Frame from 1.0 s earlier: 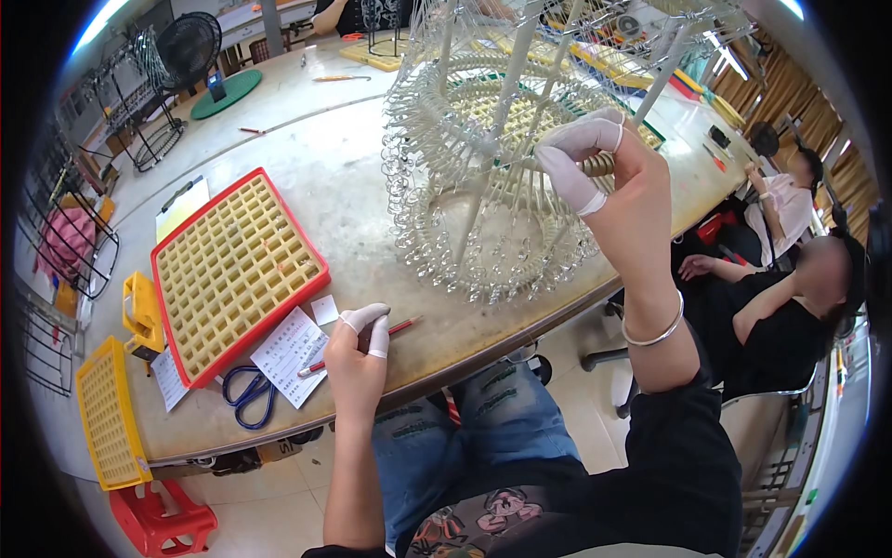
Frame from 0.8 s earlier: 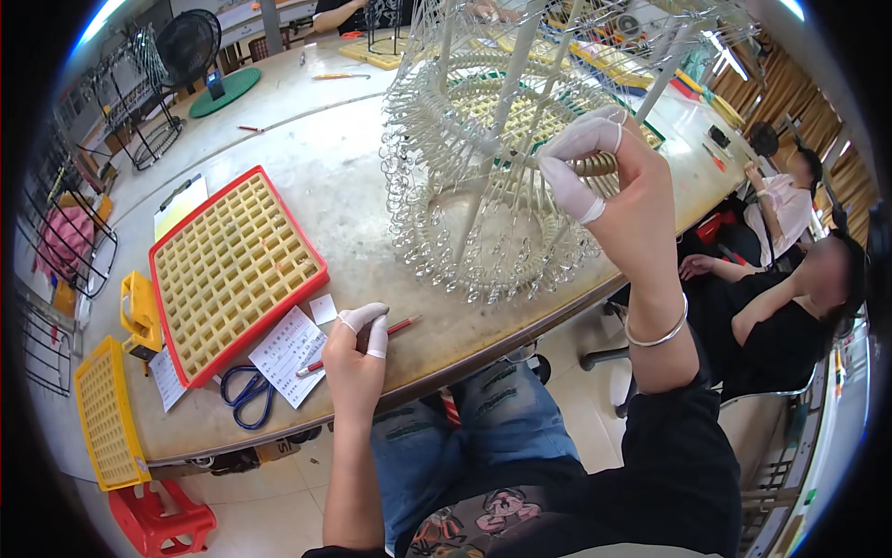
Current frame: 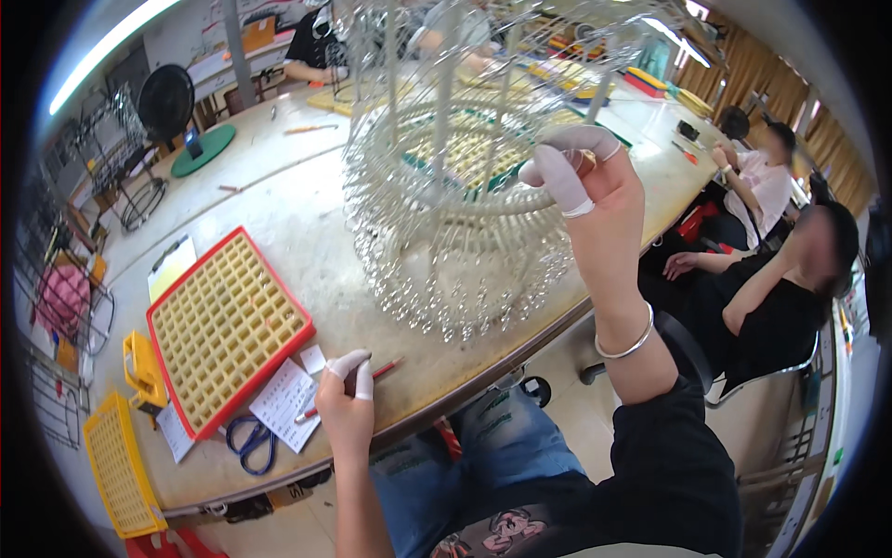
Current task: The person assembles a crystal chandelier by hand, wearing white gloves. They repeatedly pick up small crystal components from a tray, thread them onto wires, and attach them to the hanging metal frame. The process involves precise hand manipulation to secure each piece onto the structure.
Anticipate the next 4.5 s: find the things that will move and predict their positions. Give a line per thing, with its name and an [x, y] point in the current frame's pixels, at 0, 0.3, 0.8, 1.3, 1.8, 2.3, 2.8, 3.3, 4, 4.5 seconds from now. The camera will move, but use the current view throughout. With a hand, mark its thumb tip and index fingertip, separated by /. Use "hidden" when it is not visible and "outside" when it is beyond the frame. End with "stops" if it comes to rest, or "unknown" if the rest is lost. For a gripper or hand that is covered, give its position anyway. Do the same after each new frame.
white tiered hook rack with small shiny pieces: [460, 167] [494, 141] [500, 143] [496, 149] [501, 151] [475, 174] [496, 170] [553, 153] [522, 156] [497, 176]
left hand: [362, 367]/[360, 357] [359, 368]/[358, 359] [360, 366]/[359, 358] [360, 366]/[357, 358] [356, 365]/[354, 357] [370, 236]/[365, 217] [386, 233]/[382, 221] [439, 303]/[437, 298] [492, 318]/[491, 307] [389, 253]/[382, 244]
right hand: [541, 156]/[547, 129] [645, 79]/[618, 62] [636, 65]/[602, 50] [619, 73]/[597, 54] [630, 65]/[601, 55] [632, 65]/[613, 59] [631, 81]/[594, 65] [667, 74]/[641, 62] [647, 53]/[627, 44] [578, 111]/[544, 84]

